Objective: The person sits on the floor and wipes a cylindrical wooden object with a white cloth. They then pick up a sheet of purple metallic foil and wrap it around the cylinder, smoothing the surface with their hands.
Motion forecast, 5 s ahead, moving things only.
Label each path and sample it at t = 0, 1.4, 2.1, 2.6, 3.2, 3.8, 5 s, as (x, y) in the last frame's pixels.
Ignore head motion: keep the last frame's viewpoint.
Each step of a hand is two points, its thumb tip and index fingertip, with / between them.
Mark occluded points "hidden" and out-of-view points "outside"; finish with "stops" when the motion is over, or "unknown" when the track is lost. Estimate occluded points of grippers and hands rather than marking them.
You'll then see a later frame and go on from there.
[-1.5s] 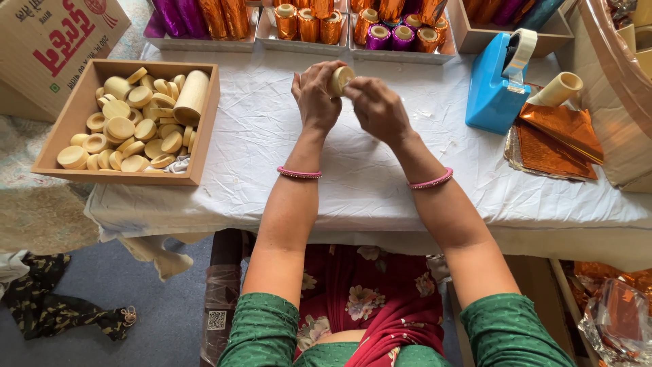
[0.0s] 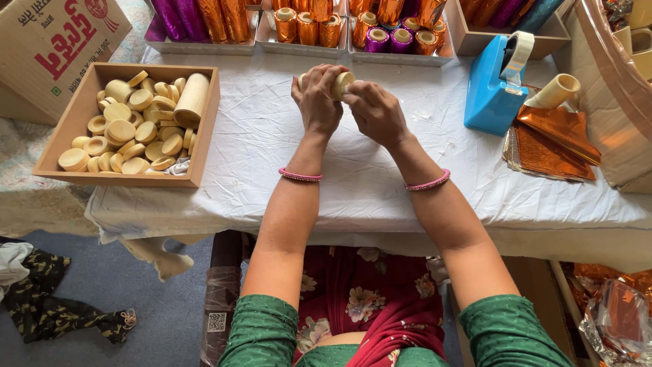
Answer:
pale wooden cylinder: (330, 84) (329, 85) (333, 89) (324, 91) (324, 87) (338, 81) (353, 94)
white wiping cloth: (349, 94) (349, 98) (362, 86) (361, 92) (333, 99) (334, 98) (378, 67)
left hand: (341, 91)/(345, 71) (340, 93)/(343, 72) (345, 94)/(354, 76) (323, 68)/(318, 68) (319, 70)/(325, 68) (318, 70)/(325, 63) (346, 79)/(356, 77)
right hand: (351, 100)/(348, 98) (352, 105)/(347, 103) (362, 92)/(361, 90) (360, 88)/(361, 78) (343, 109)/(334, 100) (333, 114)/(327, 112) (374, 82)/(370, 75)

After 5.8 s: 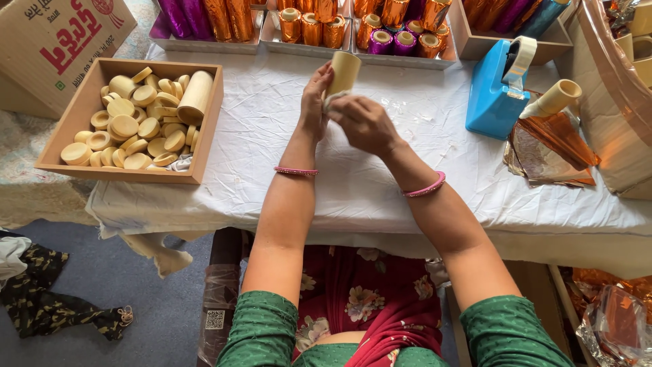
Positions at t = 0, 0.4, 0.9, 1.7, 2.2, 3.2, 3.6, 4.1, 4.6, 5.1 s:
pale wooden cylinder: (341, 81) (345, 83) (349, 88) (345, 88) (344, 85) (354, 92) (348, 87) (346, 86) stops
white wiping cloth: (335, 102) (340, 100) (351, 94) (348, 92) (335, 105) (364, 77) (352, 89) (341, 98) (343, 99) (346, 90)
left hand: (330, 69)/(338, 61) (332, 72)/(342, 66) (332, 68)/(352, 71) (326, 69)/(339, 66) (328, 71)/(338, 67) (348, 77)/(355, 75) (333, 71)/(341, 67) (337, 77)/(341, 69) (339, 75)/(342, 69) (335, 71)/(344, 68)
right hand: (337, 116)/(334, 116) (347, 106)/(343, 110) (353, 99)/(348, 97) (346, 106)/(342, 105) (335, 121)/(327, 120) (370, 88)/(365, 81) (351, 104)/(346, 99) (344, 113)/(335, 112) (349, 109)/(342, 103) (356, 98)/(350, 92)

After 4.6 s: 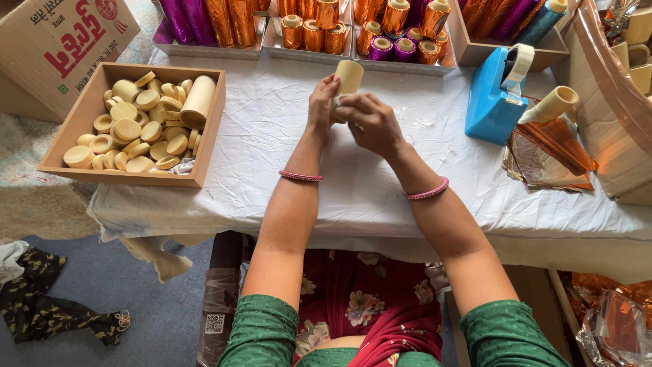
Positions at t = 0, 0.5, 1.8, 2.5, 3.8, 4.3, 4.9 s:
pale wooden cylinder: (344, 90) (345, 86) (344, 83) (360, 94) (341, 84) (350, 94) (344, 89)
white wiping cloth: (341, 103) (345, 95) (345, 94) (383, 65) (338, 103) (365, 82) (357, 94)
left hand: (337, 80)/(341, 74) (334, 76)/(342, 73) (323, 71)/(335, 64) (359, 83)/(364, 80) (328, 73)/(337, 68) (345, 80)/(350, 75) (335, 78)/(344, 78)
right hand: (347, 114)/(341, 107) (355, 103)/(348, 96) (349, 106)/(342, 104) (379, 78)/(377, 70) (353, 105)/(345, 103) (374, 87)/(368, 82) (362, 97)/(360, 94)

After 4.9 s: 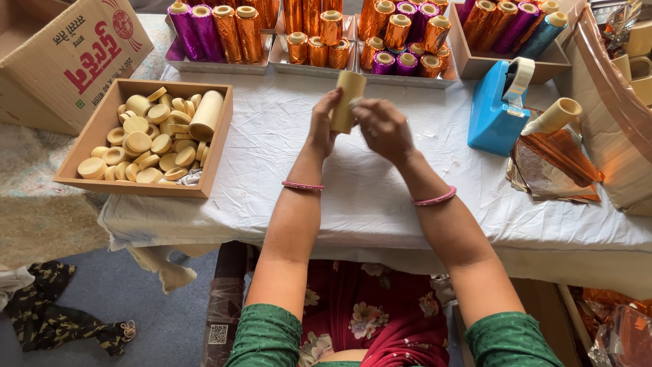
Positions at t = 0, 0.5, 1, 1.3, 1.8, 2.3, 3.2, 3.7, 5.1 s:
pale wooden cylinder: (346, 102) (353, 111) (357, 113) (351, 108) (346, 106) (341, 103) (351, 110) (340, 99) (350, 97)
white wiping cloth: (359, 106) (362, 100) (378, 89) (346, 112) (345, 113) (342, 118) (361, 99) (344, 113) (366, 93)
left hand: (338, 92)/(347, 92) (349, 99)/(358, 100) (350, 97)/(360, 93) (342, 92)/(348, 87) (336, 93)/(342, 88) (331, 92)/(336, 87) (342, 95)/(347, 90) (324, 86)/(331, 84) (362, 111)/(348, 78)
right hand: (363, 110)/(362, 106) (370, 108)/(365, 101) (380, 98)/(377, 91) (349, 127)/(341, 124) (349, 124)/(344, 122) (348, 124)/(343, 120) (360, 115)/(354, 107) (350, 126)/(338, 122) (368, 102)/(364, 91)

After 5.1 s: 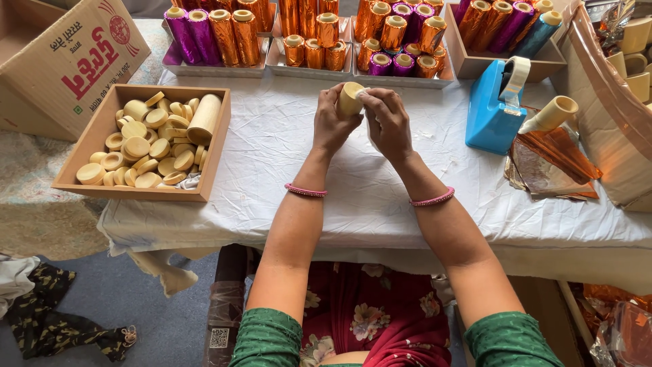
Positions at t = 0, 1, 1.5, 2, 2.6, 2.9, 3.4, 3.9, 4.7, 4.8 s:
white wiping cloth: (364, 97) (353, 102) (360, 104) (361, 108) (359, 112) (359, 112) (364, 100) (358, 113) (363, 102) (361, 107)
left hand: (361, 115)/(346, 82) (350, 110)/(348, 92) (350, 111)/(349, 93) (351, 112)/(349, 93) (349, 109)/(346, 90) (350, 107)/(347, 91) (354, 109)/(354, 91) (349, 109)/(348, 92) (352, 110)/(354, 92) (351, 109)/(349, 90)
right hand: (366, 105)/(361, 95) (356, 115)/(351, 108) (362, 112)/(360, 106) (364, 113)/(362, 110) (363, 118)/(360, 115) (358, 120)/(354, 118) (365, 108)/(364, 103) (361, 119)/(358, 118) (364, 108)/(363, 104) (364, 110)/(362, 108)

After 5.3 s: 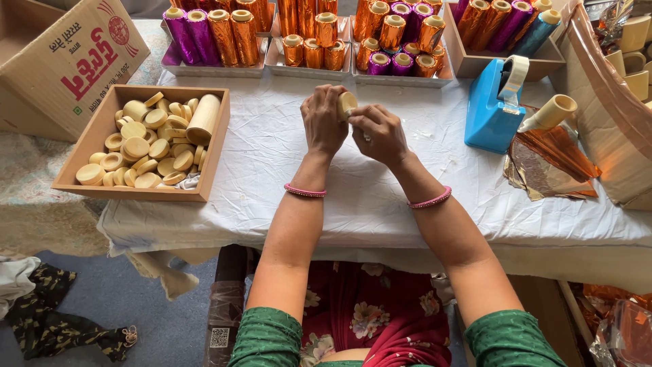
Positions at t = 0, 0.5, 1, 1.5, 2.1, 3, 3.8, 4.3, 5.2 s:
pale wooden cylinder: (338, 106) (340, 102) (338, 99) (332, 102) (337, 103) (350, 113) (333, 99) (338, 104) (341, 109)
white wiping cloth: (356, 118) (355, 116) (341, 103) (338, 98) (353, 96) (374, 83) (338, 107) (346, 99) (363, 85)
left hand: (347, 109)/(345, 90) (360, 109)/(339, 85) (321, 90)/(340, 83) (318, 92)/(332, 80) (336, 96)/(341, 83) (338, 97)/(352, 96) (319, 90)/(336, 86) (328, 91)/(340, 84) (327, 93)/(338, 86)
right hand: (355, 121)/(353, 118) (349, 112)/(346, 94) (329, 136)/(322, 110) (327, 142)/(329, 100) (351, 114)/(356, 88) (359, 107)/(363, 102) (337, 134)/(337, 118) (342, 131)/(342, 102) (340, 129)/(343, 100)

